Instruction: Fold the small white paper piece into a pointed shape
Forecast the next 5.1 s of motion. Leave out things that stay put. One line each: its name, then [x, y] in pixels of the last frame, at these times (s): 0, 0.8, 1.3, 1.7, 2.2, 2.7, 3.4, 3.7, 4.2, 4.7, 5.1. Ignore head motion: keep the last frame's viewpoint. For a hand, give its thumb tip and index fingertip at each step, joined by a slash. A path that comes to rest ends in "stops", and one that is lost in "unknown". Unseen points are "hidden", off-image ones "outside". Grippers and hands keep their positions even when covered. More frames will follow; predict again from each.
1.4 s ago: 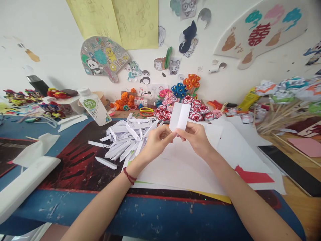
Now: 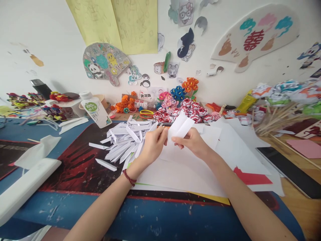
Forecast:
small white paper piece: [181, 127] [172, 139] [173, 140] [173, 140] [175, 138] stops
left hand: [167, 129]/[165, 142] [165, 131]/[163, 136] [165, 134]/[168, 132] [166, 134]/[170, 131] [170, 133]/[172, 132] [171, 130]/[169, 133] [169, 130]/[167, 132] [169, 130]/[167, 131] [171, 131]/[168, 135] stops
right hand: [172, 139]/[174, 142] [170, 137]/[167, 139] [170, 135]/[165, 133] [170, 134]/[166, 132] [173, 131]/[177, 138] [172, 133]/[171, 137] [172, 134]/[170, 137] [172, 134]/[170, 137] [173, 134]/[171, 137] stops

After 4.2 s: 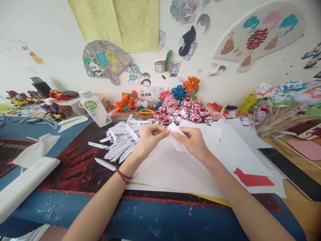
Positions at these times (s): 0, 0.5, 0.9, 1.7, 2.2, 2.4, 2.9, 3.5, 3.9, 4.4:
small white paper piece: [176, 137] [176, 137] [176, 137] [179, 134] [179, 134] [177, 138] [176, 145] [180, 149] [174, 125] [174, 124]
left hand: [171, 131]/[168, 135] [169, 129]/[168, 132] [169, 129]/[167, 134] [172, 132]/[170, 140] [170, 130]/[170, 136] [169, 130]/[168, 136] [169, 132]/[167, 137] [173, 132]/[172, 136] [162, 123]/[159, 126] [172, 135]/[170, 139]
right hand: [174, 133]/[172, 137] [174, 134]/[175, 139] [174, 134]/[173, 139] [176, 131]/[178, 138] [177, 131]/[178, 136] [173, 135]/[172, 137] [171, 136]/[169, 138] [173, 140]/[174, 142] [178, 127]/[175, 127] [175, 130]/[175, 136]

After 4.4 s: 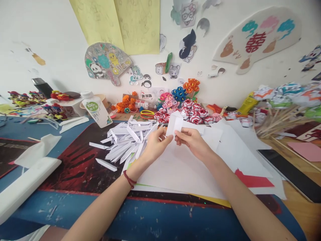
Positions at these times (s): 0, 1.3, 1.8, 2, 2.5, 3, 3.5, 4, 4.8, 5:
small white paper piece: [175, 125] [173, 122] [174, 123] [175, 123] [177, 122] [178, 123] [179, 123] [178, 124] [180, 126] [181, 124]
left hand: [173, 136]/[171, 139] [173, 135]/[173, 136] [171, 134]/[171, 134] [172, 134]/[171, 134] [171, 133]/[170, 132] [171, 133]/[171, 133] [173, 133]/[170, 130] [174, 134]/[169, 138] [170, 129]/[170, 139] [173, 133]/[171, 135]

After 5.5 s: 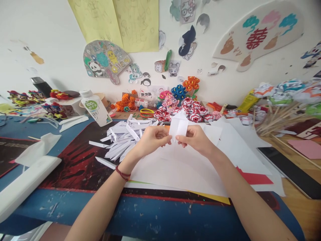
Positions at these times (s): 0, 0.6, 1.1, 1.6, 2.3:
left hand: [174, 137]/[172, 140] [170, 130]/[169, 133] [172, 131]/[171, 136] [173, 132]/[171, 136] [175, 131]/[172, 137]
right hand: [175, 137]/[177, 139] [179, 134]/[180, 136] [175, 132]/[175, 132] [175, 131]/[175, 133] [176, 129]/[177, 131]

